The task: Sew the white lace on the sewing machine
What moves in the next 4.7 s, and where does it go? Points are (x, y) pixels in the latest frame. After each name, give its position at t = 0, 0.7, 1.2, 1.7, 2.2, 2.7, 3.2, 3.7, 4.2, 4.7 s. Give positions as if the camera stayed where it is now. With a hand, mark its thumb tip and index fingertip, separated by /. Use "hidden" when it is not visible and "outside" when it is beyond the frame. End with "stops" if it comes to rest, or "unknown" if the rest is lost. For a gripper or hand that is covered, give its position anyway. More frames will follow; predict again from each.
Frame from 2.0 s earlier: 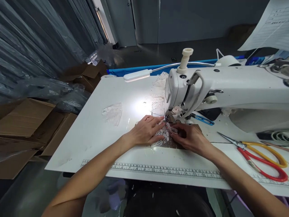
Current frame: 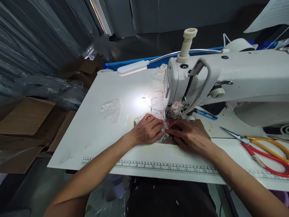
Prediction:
white lace piece: (155, 127) (155, 127) (155, 124) (155, 122) (155, 121) (155, 120) (155, 117) (153, 116) stops
left hand: (164, 133)/(165, 128) (165, 131)/(165, 123) (164, 126)/(166, 120) (163, 125)/(167, 120) (163, 126)/(167, 121) (164, 126)/(166, 122) (164, 123)/(166, 119) (164, 120)/(165, 115) (164, 123)/(166, 122) (166, 121)/(166, 123)
right hand: (174, 135)/(165, 133) (174, 135)/(165, 132) (173, 133)/(165, 129) (174, 132)/(165, 128) (173, 132)/(165, 128) (173, 132)/(165, 127) (174, 130)/(165, 124) (177, 125)/(171, 117) (179, 125)/(173, 119) (182, 123)/(178, 125)

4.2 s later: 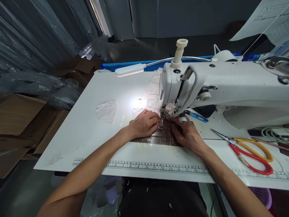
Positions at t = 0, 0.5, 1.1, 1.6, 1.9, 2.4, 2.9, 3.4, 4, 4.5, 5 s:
white lace piece: (148, 116) (149, 115) (147, 117) (146, 114) (146, 113) (144, 112) (144, 112) (146, 118) stops
blue thread snips: (197, 116) (197, 116) (197, 116) (196, 127) (173, 126) (162, 117) (162, 117) (177, 133) (195, 120) stops
left hand: (159, 125)/(161, 123) (161, 122)/(160, 124) (157, 129)/(157, 127) (156, 125)/(161, 125) (161, 121)/(161, 112) (157, 120)/(158, 108) (158, 120)/(158, 108) (157, 123)/(155, 120) (160, 122)/(160, 124) stops
right hand: (173, 126)/(168, 121) (176, 125)/(172, 127) (194, 118)/(190, 112) (188, 127)/(191, 131) (171, 128)/(172, 130) (163, 120)/(167, 120) (161, 119)/(165, 119) (173, 134)/(174, 132) (173, 122)/(170, 121) (174, 123)/(170, 121) (170, 126)/(162, 121)

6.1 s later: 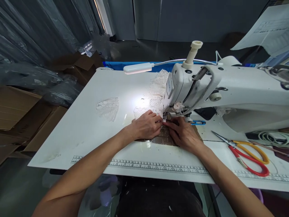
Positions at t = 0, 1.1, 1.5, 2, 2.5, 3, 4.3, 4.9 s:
white lace piece: (149, 114) (149, 109) (149, 104) (151, 106) stops
white lace piece: (108, 108) (108, 108) (108, 108) (108, 108) (107, 111) (157, 152) (154, 144) (155, 140)
left hand: (162, 128)/(160, 127) (162, 127)/(162, 118) (161, 125)/(163, 117) (139, 114)/(136, 103) (102, 104)/(104, 104) (157, 145)/(157, 142) (161, 139)/(163, 140) (161, 136)/(161, 134)
right hand: (170, 130)/(164, 123) (177, 122)/(176, 121) (182, 129)/(179, 121) unknown

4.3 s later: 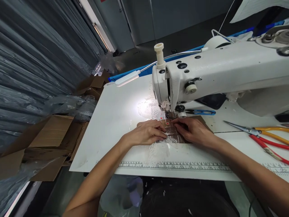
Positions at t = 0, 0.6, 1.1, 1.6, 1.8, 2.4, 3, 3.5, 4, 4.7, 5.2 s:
white lace piece: (159, 143) (157, 140) (153, 131) (154, 128) (155, 126) (156, 125) (156, 125) (157, 126) stops
left hand: (164, 139)/(167, 139) (161, 135)/(162, 134) (160, 117)/(160, 118) (161, 114)/(161, 116) (158, 133)/(160, 131) (160, 129)/(162, 130) (162, 133)/(164, 134) (163, 133)/(164, 134) (162, 130)/(163, 127) (161, 132)/(163, 126) (162, 132)/(164, 122)
right hand: (177, 126)/(171, 125) (162, 141)/(161, 141) (165, 132)/(164, 127) (173, 131)/(162, 120) (175, 122)/(167, 120) (175, 131)/(166, 130) (174, 137)/(166, 136) (178, 131)/(168, 129) (176, 136)/(167, 133) stops

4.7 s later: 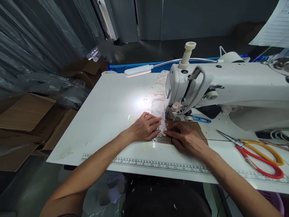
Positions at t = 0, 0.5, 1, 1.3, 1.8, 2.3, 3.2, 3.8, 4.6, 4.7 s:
white lace piece: (156, 126) (155, 126) (155, 126) (155, 126) (156, 125) (156, 122) (156, 121) (156, 119) stops
left hand: (160, 132)/(162, 126) (161, 132)/(164, 122) (160, 132)/(162, 124) (160, 132)/(162, 124) (162, 131)/(164, 122) (162, 126)/(166, 121) stops

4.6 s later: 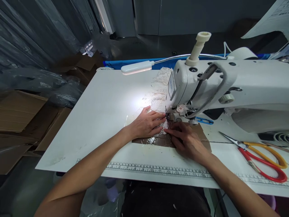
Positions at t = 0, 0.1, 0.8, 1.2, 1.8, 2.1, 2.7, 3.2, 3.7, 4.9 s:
white lace piece: (156, 119) (156, 119) (155, 118) (155, 115) (155, 116) (154, 116) (153, 116) (154, 116) (154, 115) (153, 111)
blue thread snips: (204, 121) (204, 121) (204, 121) (204, 121) (204, 121) (204, 121) (204, 121) (204, 121) (197, 119) (168, 118)
left hand: (163, 129)/(166, 122) (163, 129)/(166, 122) (162, 127)/(165, 126) (163, 126)/(165, 124) (163, 121)/(165, 117) (164, 128)/(165, 127) (166, 125)/(167, 125) (166, 125)/(166, 125) (166, 127)/(167, 127) (163, 120)/(164, 109)
right hand: (173, 137)/(164, 132) (173, 137)/(164, 132) (174, 138)/(164, 132) (174, 135)/(164, 129) (179, 129)/(173, 120) (179, 128)/(176, 123) (172, 135)/(166, 127) (185, 130)/(176, 125) (200, 123)/(196, 118) (169, 123)/(174, 121)

